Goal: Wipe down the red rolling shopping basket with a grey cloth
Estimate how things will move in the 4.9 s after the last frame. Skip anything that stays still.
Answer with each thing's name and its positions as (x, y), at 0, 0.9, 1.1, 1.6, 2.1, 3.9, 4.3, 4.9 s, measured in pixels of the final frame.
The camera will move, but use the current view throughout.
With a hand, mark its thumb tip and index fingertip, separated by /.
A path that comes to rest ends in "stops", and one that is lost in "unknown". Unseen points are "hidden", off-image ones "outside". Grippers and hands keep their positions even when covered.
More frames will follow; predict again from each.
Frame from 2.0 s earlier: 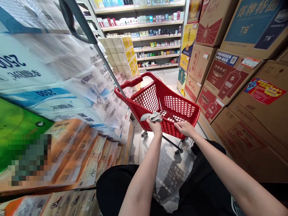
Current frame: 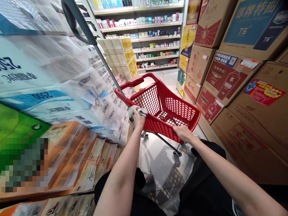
grey cloth: (136, 112) (148, 119) (135, 112) (160, 125) (160, 126) hidden (141, 121) (156, 123)
left hand: (144, 112)/(140, 109) (150, 119)/(147, 116) (142, 113)/(139, 110) (164, 128)/(161, 123) (163, 128)/(159, 122) unknown

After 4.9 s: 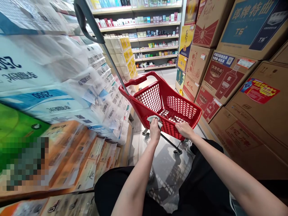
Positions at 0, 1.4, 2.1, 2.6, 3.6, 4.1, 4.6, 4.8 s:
red rolling shopping basket: (164, 106) (158, 107) (155, 110) (153, 109) (151, 111) stops
grey cloth: (155, 121) (153, 118) (153, 120) (161, 121) (134, 118) (143, 122) (151, 121) (154, 124)
left hand: (158, 125)/(160, 119) (155, 117)/(158, 113) (151, 118)/(154, 114) (162, 120)/(164, 114) (136, 118)/(139, 113) (143, 120)/(147, 114) (152, 121)/(155, 115) (151, 121)/(155, 115)
right hand: (177, 124)/(178, 130) (178, 121)/(179, 126) (173, 115)/(175, 121) (172, 115)/(174, 119) (170, 117)/(173, 121) stops

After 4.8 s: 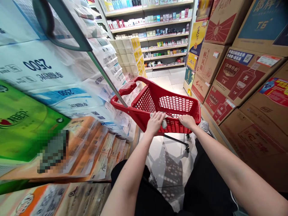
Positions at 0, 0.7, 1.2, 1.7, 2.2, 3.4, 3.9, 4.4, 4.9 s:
grey cloth: (162, 122) (164, 120) (168, 119) (177, 121) (178, 120) (162, 119) (144, 114) (155, 117) (142, 113)
left hand: (160, 120)/(164, 113) (166, 119)/(168, 114) (170, 118)/(171, 114) (178, 120)/(180, 112) (180, 118)/(180, 113) (163, 116)/(165, 113) (145, 112)/(147, 108) (153, 119)/(156, 110) (139, 114)/(136, 109)
right hand: (179, 116)/(181, 121) (181, 112)/(179, 118) (187, 115)/(189, 119) (186, 114)/(186, 116) (186, 113)/(186, 117) (187, 114)/(188, 119) (186, 114)/(188, 120) (174, 113)/(178, 120) (174, 114)/(178, 122)

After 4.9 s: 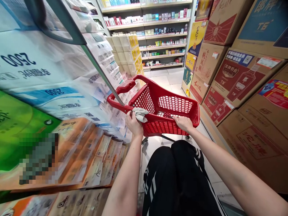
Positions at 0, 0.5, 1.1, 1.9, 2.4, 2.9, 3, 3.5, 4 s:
red rolling shopping basket: (158, 109) (161, 108) (158, 108) (157, 108) (160, 107) (160, 107) (161, 107) (164, 108) (168, 107)
grey cloth: (140, 114) (169, 122) (173, 127) (157, 123) (161, 121) (147, 121) (150, 117) (160, 118) hidden
left hand: (137, 115)/(134, 110) (166, 125)/(166, 120) (170, 129)/(172, 121) (163, 125)/(158, 120) (161, 125)/(161, 120) (149, 123)/(148, 120) (151, 121)/(149, 117) (159, 124)/(160, 120) unknown
right hand: (174, 116)/(178, 124) (176, 116)/(178, 123) (176, 116)/(179, 124) (176, 117)/(179, 124) (178, 117)/(181, 124) (178, 117)/(180, 124) (178, 117)/(181, 124) (176, 114)/(180, 121) (169, 107)/(169, 113)

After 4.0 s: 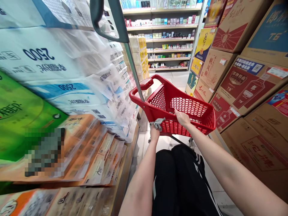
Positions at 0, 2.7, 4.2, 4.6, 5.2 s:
right hand: (176, 109)/(174, 115) (175, 113)/(176, 121) stops

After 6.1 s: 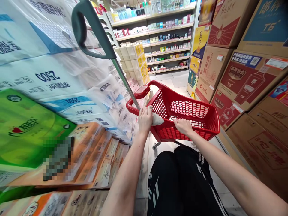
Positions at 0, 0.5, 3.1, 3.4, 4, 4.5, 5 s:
grey cloth: (154, 119) (159, 122) (144, 124) (144, 124) (154, 117) (153, 114) (153, 117)
left hand: (153, 115)/(155, 110) (157, 123)/(161, 117) (147, 127)/(143, 118) (149, 128)/(143, 120) (166, 123)/(170, 118) (164, 115)/(161, 117) (164, 116)/(163, 117)

